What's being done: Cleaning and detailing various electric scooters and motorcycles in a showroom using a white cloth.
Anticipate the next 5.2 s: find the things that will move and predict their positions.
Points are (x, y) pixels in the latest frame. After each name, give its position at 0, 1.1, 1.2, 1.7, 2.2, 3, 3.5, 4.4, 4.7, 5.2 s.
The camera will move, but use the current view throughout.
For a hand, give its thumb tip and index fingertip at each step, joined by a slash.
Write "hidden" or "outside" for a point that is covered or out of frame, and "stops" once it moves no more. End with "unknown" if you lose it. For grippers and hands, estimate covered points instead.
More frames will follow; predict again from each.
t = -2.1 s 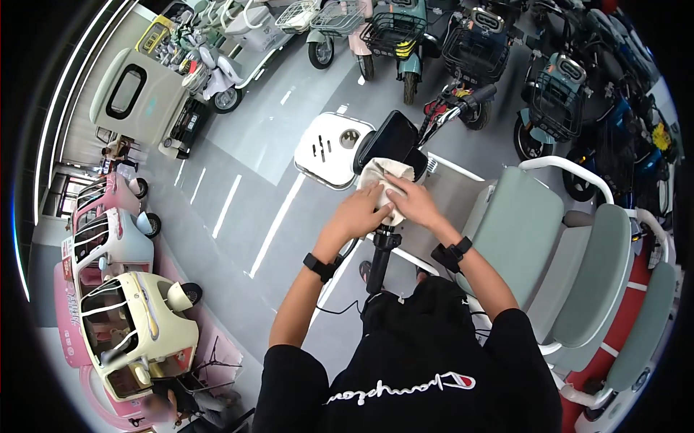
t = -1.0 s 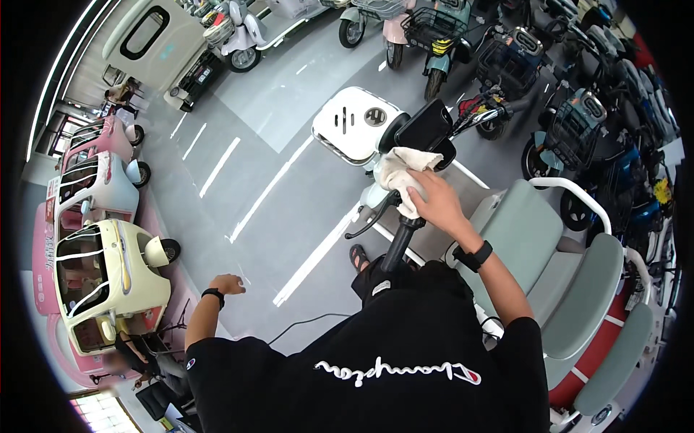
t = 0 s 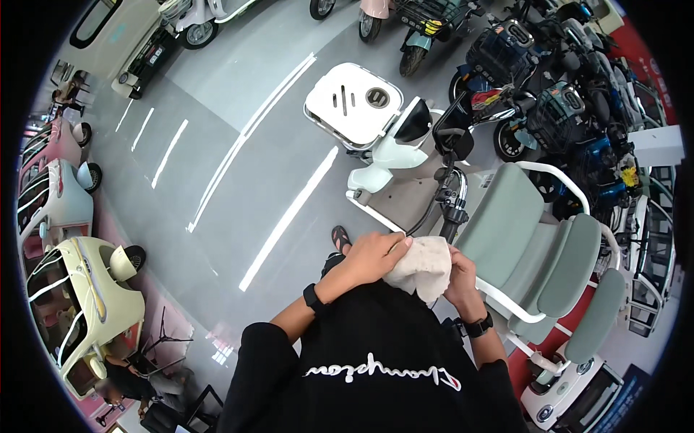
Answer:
white cleaning cloth: (423, 266) (425, 225) (432, 217) (419, 214) (409, 236) (362, 170) (377, 111) (332, 76) (344, 75) (333, 101)
left hand: (408, 242)/(402, 246) (418, 200)/(405, 204) (414, 196)/(404, 201) (387, 195)/(391, 208) (405, 218)/(394, 215) (334, 138)/(353, 144) (341, 132)/(345, 113) (317, 66)/(332, 82) (317, 66)/(330, 83) (324, 80)/(325, 74)
right hand: (443, 258)/(426, 242) (329, 277)/(333, 264) (338, 276)/(336, 264) (327, 284)/(324, 273) (301, 272)/(311, 265) (384, 151)/(372, 155) (370, 126)/(375, 122) (333, 85)/(346, 77) (326, 89)/(357, 89) (350, 103)/(357, 99)

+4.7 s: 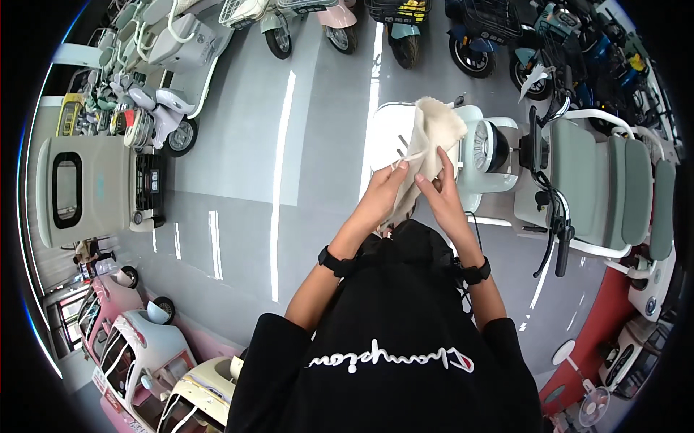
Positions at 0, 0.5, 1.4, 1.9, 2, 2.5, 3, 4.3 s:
white cleaning cloth: (427, 149) (422, 174) (403, 137) (495, 178) (533, 179) (529, 167) (523, 185) (525, 205)
left hand: (404, 160)/(419, 165) (403, 158)/(399, 150) (366, 106)/(361, 112) (455, 146)/(479, 124) (486, 154)/(513, 133) (533, 164)/(546, 150) (549, 211)/(548, 199) (549, 212)/(551, 197)
right hand: (420, 175)/(438, 151) (436, 166)/(436, 155) (444, 161)/(444, 151) (511, 216)/(520, 205) (535, 225)/(549, 219) (522, 188)/(548, 179) (527, 218)/(535, 217) (540, 256)/(542, 252)

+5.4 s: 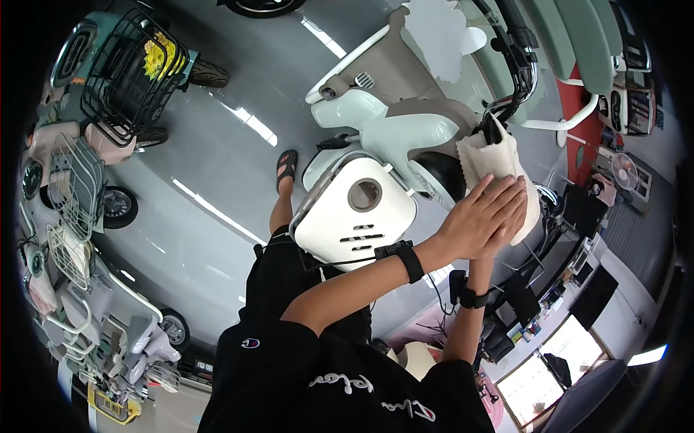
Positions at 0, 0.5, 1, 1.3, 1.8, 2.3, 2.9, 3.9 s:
white cleaning cloth: (494, 171) (491, 160) (494, 163) (492, 158) (492, 168) (522, 169) (521, 183) (442, 270)
left hand: (510, 227)/(523, 189) (527, 201)/(521, 164) (533, 204)/(529, 173) (532, 190)/(521, 179) (522, 208)/(517, 172) (512, 162)/(501, 129) (501, 159)/(483, 164) (432, 253)/(438, 231)
right hand: (494, 204)/(492, 186) (499, 192)/(503, 176) (486, 196)/(498, 179) (506, 182)/(517, 169) (515, 200)/(518, 182) (485, 164)/(508, 143) (483, 173)/(509, 150) (470, 274)/(458, 248)

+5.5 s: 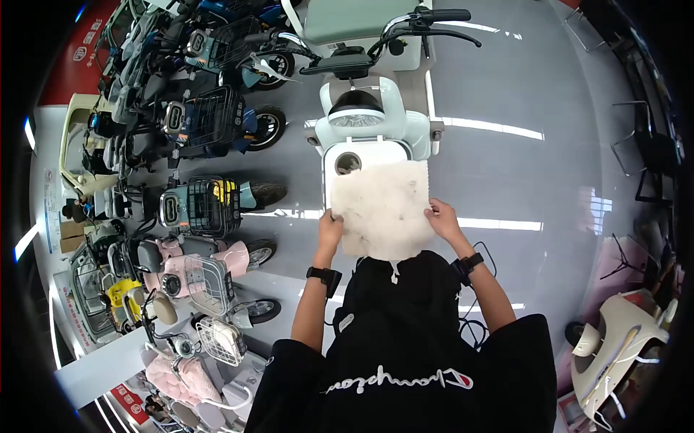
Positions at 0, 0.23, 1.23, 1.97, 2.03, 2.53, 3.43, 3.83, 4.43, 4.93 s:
white cleaning cloth: (381, 210) (379, 218) (362, 186) (363, 185) (364, 184) (358, 188) (357, 185) (361, 188) (357, 185) (367, 215)
left hand: (338, 216)/(339, 209) (337, 224)/(339, 219) (392, 183)/(398, 162) (409, 185)/(414, 174) (410, 186)/(415, 174) (410, 188)/(415, 173) (412, 185)/(417, 173) (410, 180)/(416, 173) (365, 180)/(358, 161) (377, 225)/(373, 201)
right hand: (425, 206)/(422, 203) (418, 221)/(418, 216) (343, 199)/(343, 198) (343, 198)/(348, 188) (346, 201)/(349, 188) (353, 205)/(357, 197) (351, 192)/(352, 188) (364, 198)/(355, 192) (376, 193)/(373, 171) (383, 225)/(386, 203)

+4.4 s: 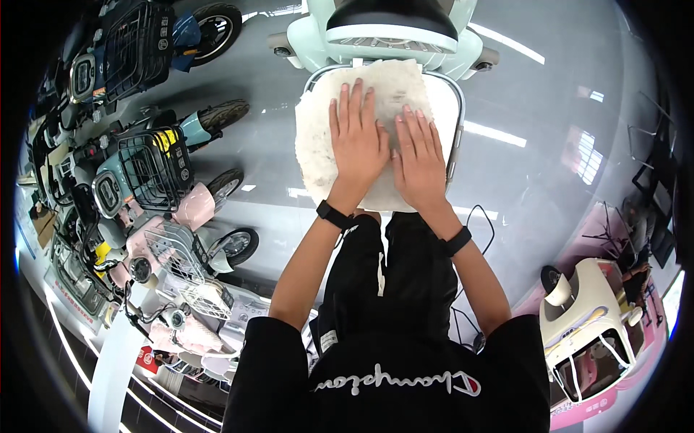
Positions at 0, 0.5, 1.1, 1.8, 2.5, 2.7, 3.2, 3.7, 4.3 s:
white cleaning cloth: (367, 134) (375, 172) (375, 156) (383, 166) (594, 103) (626, 69) hidden hidden hidden
left hand: (378, 124)/(369, 92) (389, 187)/(386, 153) (395, 161)/(394, 127) (390, 164)/(386, 155) (603, 136)/(602, 125) (635, 112)/(632, 100) unknown
right hand: (396, 149)/(396, 116) (398, 188)/(405, 158) (405, 161)/(417, 132) (412, 169)/(407, 153) (602, 127)/(594, 108) (633, 92)/(624, 71) unknown

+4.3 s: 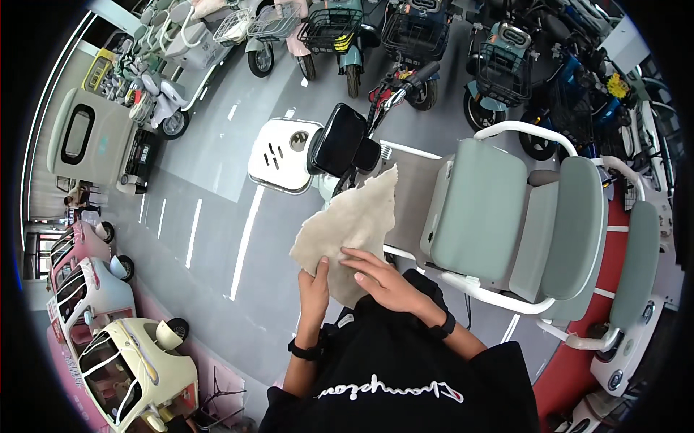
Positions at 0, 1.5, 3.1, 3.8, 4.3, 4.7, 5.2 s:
white cleaning cloth: (349, 229) (353, 257) (356, 222) (361, 226) (363, 236) (368, 227) (374, 240)
left hand: (326, 256)/(330, 251) (333, 274)/(328, 267) (375, 286)/(354, 263) (374, 260)/(354, 254) (371, 279)/(359, 280) (381, 271)/(356, 257) (379, 272)/(362, 266)
right hand: (358, 275)/(346, 258) (366, 258)/(375, 234) (370, 260)/(362, 229) (375, 240)/(376, 220) (380, 248)/(379, 239) (366, 252)/(379, 251) (367, 254)/(368, 259)

